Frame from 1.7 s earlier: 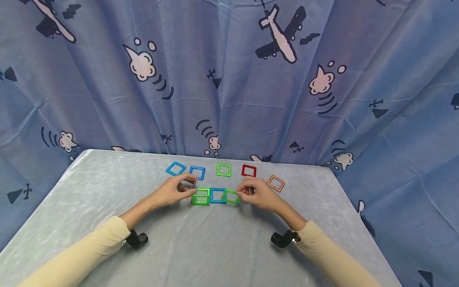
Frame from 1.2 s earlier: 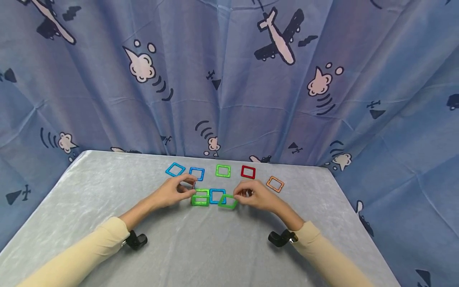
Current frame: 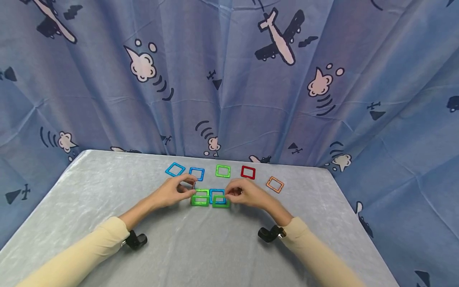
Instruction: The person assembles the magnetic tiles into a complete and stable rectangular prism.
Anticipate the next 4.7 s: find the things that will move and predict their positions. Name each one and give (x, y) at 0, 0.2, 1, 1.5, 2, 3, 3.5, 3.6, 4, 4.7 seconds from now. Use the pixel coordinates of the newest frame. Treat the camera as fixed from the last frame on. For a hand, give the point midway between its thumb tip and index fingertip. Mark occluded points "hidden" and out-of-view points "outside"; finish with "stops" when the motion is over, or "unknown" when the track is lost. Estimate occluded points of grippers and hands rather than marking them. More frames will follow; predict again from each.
green square magnetic tile: (221, 202) (219, 200) (218, 201) (218, 201) (218, 201) (217, 205) (213, 212) (212, 213) (210, 214) (206, 215)
right hand: (234, 198) (233, 198) (230, 198) (233, 194) (233, 191) (231, 198) (232, 207) (232, 209) (232, 211) (231, 215)

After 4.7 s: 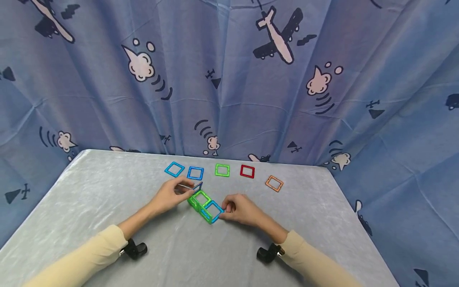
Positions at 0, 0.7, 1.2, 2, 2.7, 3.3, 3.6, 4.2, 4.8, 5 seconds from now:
green square magnetic tile: (205, 214) (199, 216) (198, 216) (191, 217) (186, 215) stops
right hand: (230, 214) (225, 218) (224, 218) (217, 221) (214, 221) (254, 193) (270, 186) (280, 184) (282, 188) (281, 188)

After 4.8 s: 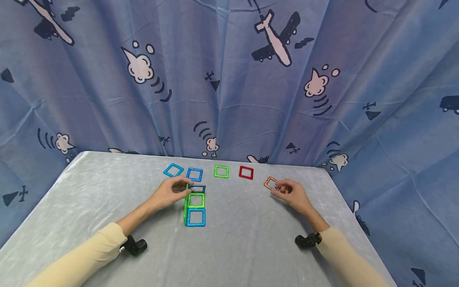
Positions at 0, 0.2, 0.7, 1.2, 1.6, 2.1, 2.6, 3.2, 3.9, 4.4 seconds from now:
orange and blue square magnetic tile: (273, 184) (273, 184) (273, 186) (274, 186) (275, 185) (273, 186) (263, 192) (247, 197) (239, 200) (231, 199)
right hand: (281, 189) (280, 189) (279, 191) (281, 190) (282, 190) (283, 190) (275, 190) (260, 192) (252, 196) (244, 196)

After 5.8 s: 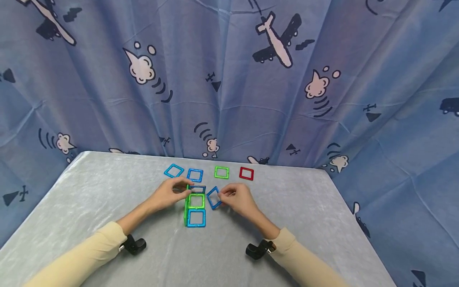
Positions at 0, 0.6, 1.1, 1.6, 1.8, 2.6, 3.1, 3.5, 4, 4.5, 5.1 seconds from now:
right hand: (227, 196) (226, 195) (221, 196) (218, 195) (217, 195) (215, 195) (213, 195) (213, 195) (214, 195) (214, 195) (232, 190)

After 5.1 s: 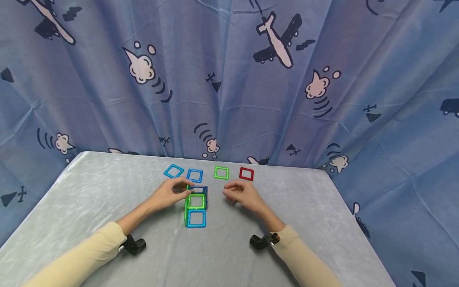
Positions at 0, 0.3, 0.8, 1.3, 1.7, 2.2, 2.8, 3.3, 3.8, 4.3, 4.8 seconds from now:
red and green square magnetic tile: (246, 174) (246, 174) (246, 174) (247, 173) (246, 174) (246, 173) (247, 173) (249, 170) (248, 178) (242, 189) (236, 196)
right hand: (232, 191) (243, 185) (255, 181) (254, 178) (253, 178) (253, 179) (254, 178) (256, 173) (256, 176) (251, 183) (248, 191)

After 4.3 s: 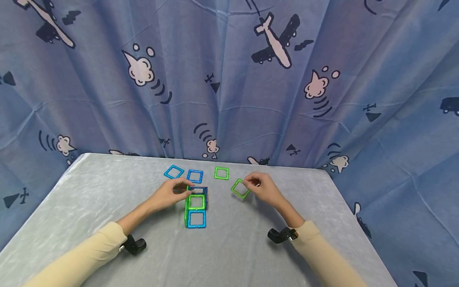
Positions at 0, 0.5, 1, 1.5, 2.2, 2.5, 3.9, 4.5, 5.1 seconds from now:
red and green square magnetic tile: (241, 189) (236, 196) (231, 203) (224, 212) (214, 215) stops
right hand: (251, 183) (247, 191) (243, 198) (236, 207) (225, 211) (224, 210) (229, 212) stops

